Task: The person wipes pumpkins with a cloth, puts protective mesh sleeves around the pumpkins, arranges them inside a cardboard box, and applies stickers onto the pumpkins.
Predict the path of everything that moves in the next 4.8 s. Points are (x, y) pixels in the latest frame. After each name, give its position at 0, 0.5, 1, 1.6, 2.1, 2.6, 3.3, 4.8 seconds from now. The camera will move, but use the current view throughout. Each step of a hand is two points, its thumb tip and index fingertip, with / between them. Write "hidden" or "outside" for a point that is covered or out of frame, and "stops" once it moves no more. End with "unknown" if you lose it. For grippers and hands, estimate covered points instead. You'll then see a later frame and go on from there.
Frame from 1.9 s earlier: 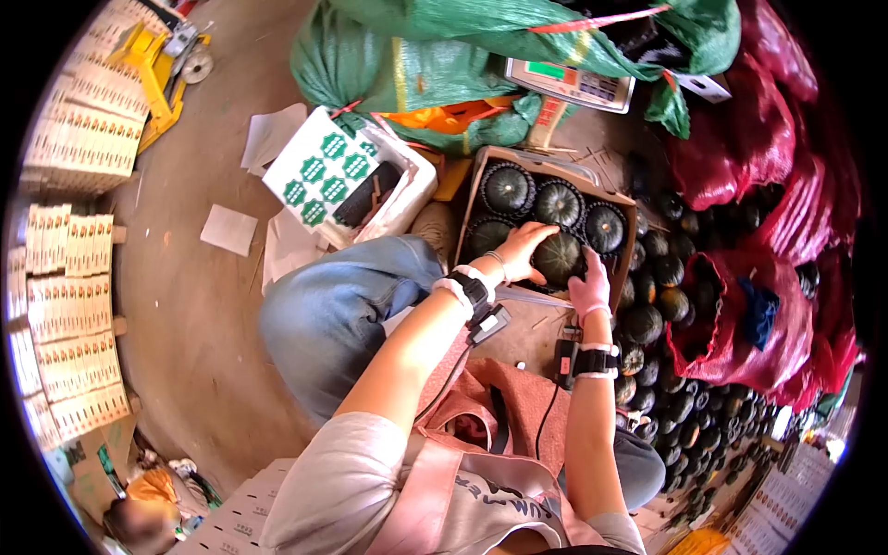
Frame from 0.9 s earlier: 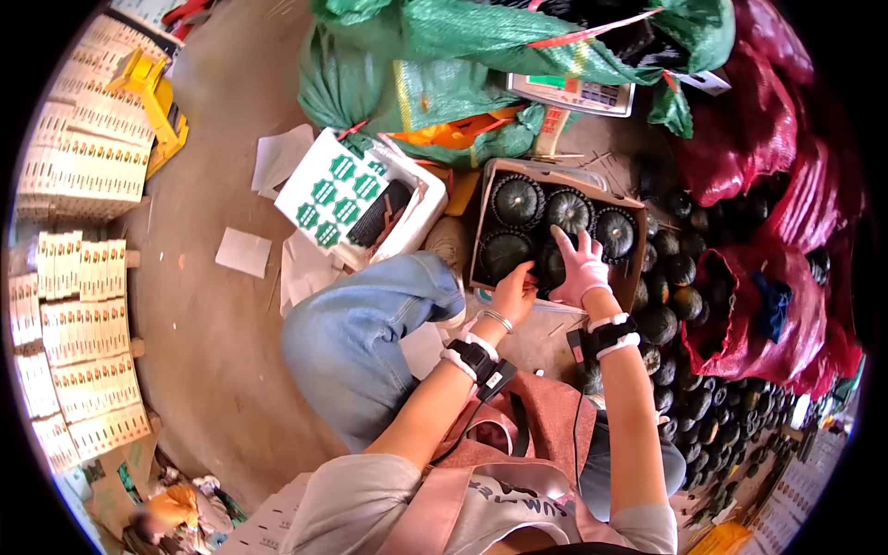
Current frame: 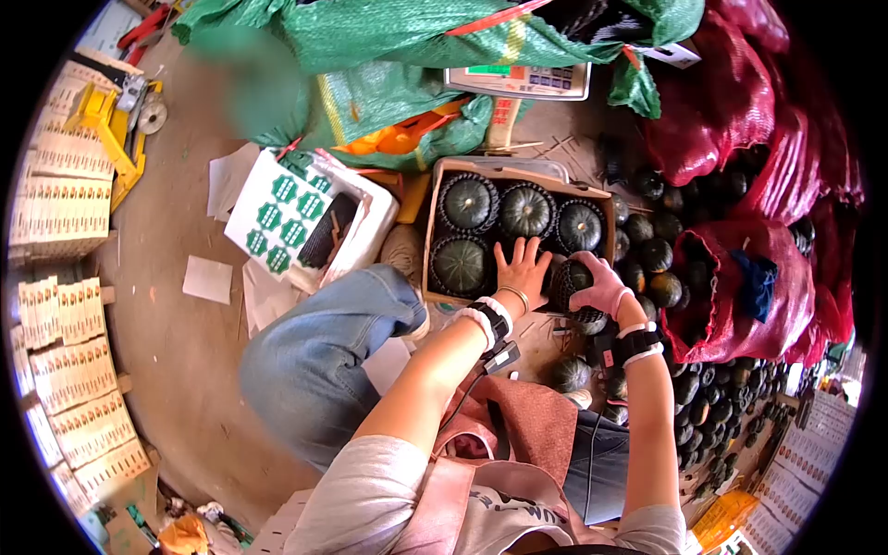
sheet of orange stickers: hidden hidden hidden hidden hidden (329, 250) (304, 331) (427, 406)
left hand: (541, 297)/(546, 256) (539, 298)/(542, 258) (524, 295)/(526, 248) (289, 257)/(254, 233) (329, 271)/(317, 255) (327, 268)/(318, 263) (293, 384)/(294, 393) (420, 396)/(426, 399)
right hand: (573, 304)/(574, 256) (558, 287)/(579, 247) (547, 304)/(577, 247) (523, 322)/(553, 300) (538, 342)/(551, 323) (540, 362)/(550, 346) (530, 381)/(543, 345) (444, 420)/(439, 405)

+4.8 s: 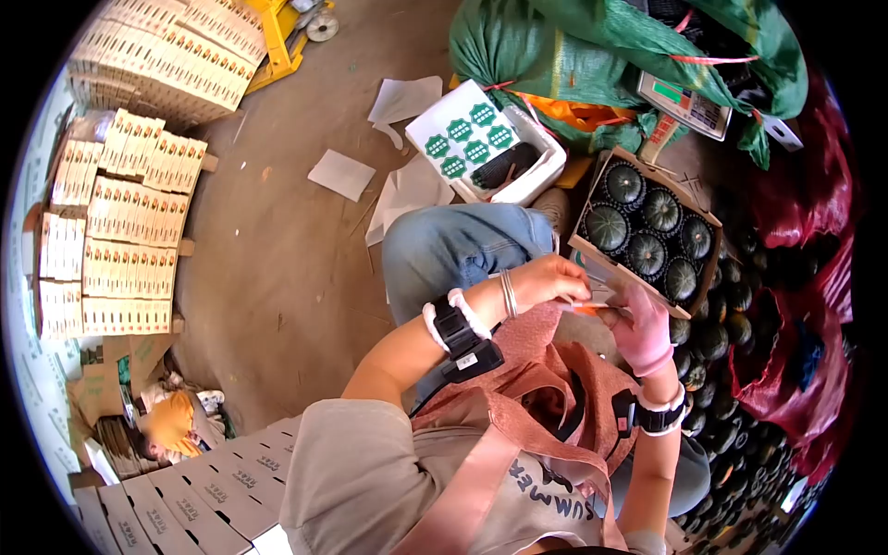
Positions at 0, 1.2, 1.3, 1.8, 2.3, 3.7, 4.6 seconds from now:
sheet of orange stickers: (588, 298) (563, 309) (564, 309) (587, 316) (603, 319) (605, 345) (595, 343)
orange star-shaped sticker: hidden hidden hidden (620, 324) (641, 338) (646, 255) (646, 255)
orange star-shaped sticker: hidden hidden hidden hidden hidden (654, 373) (684, 279)
left hand: (582, 290)/(581, 299) (590, 318)/(588, 311) (591, 322)/(589, 315) (586, 290)/(581, 288) (572, 299)/(568, 294) (593, 308)/(584, 305) (591, 313)/(584, 305)
right hand: (602, 311)/(609, 289) (605, 222)/(615, 208) (597, 224)/(603, 221) (625, 332)/(620, 307) (654, 345)/(655, 338) (655, 380)/(654, 364) (683, 277)/(692, 254)

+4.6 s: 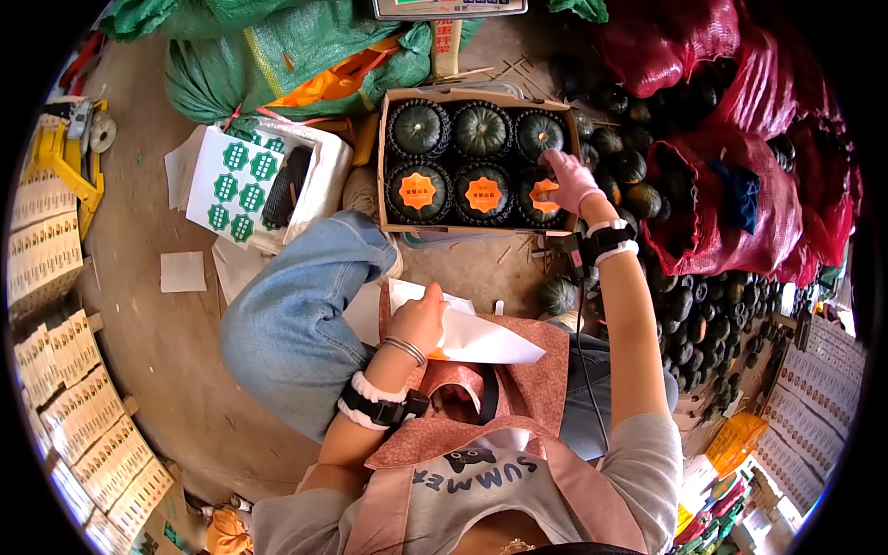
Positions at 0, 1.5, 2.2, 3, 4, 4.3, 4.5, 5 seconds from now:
sheet of orange stickers: (465, 330) (468, 308) (452, 277) (444, 282) (445, 279) (443, 302) (426, 248) (253, 187)
orange star-shaped sticker: hidden (516, 287) (486, 127) stops
orange star-shaped sticker: hidden (464, 279) (463, 255) (453, 253) (421, 125) stops
orange star-shaped sticker: hidden (418, 283) (417, 256) (406, 254) (423, 251) (423, 264) (502, 211) (542, 137)
left hand: (443, 302)/(433, 297) (409, 269)/(414, 267) (408, 251)/(401, 259) (397, 249)/(396, 248) (419, 253)/(410, 260) (403, 249)/(423, 257) (336, 244)/(349, 237) (248, 238)/(260, 225)
right hand: (545, 189)/(544, 158) (544, 288)/(526, 281) (482, 123)/(506, 102) (464, 246)/(460, 233) (426, 178)/(439, 149) (448, 267)/(430, 258) (521, 204)/(524, 202) (545, 133)/(558, 110)

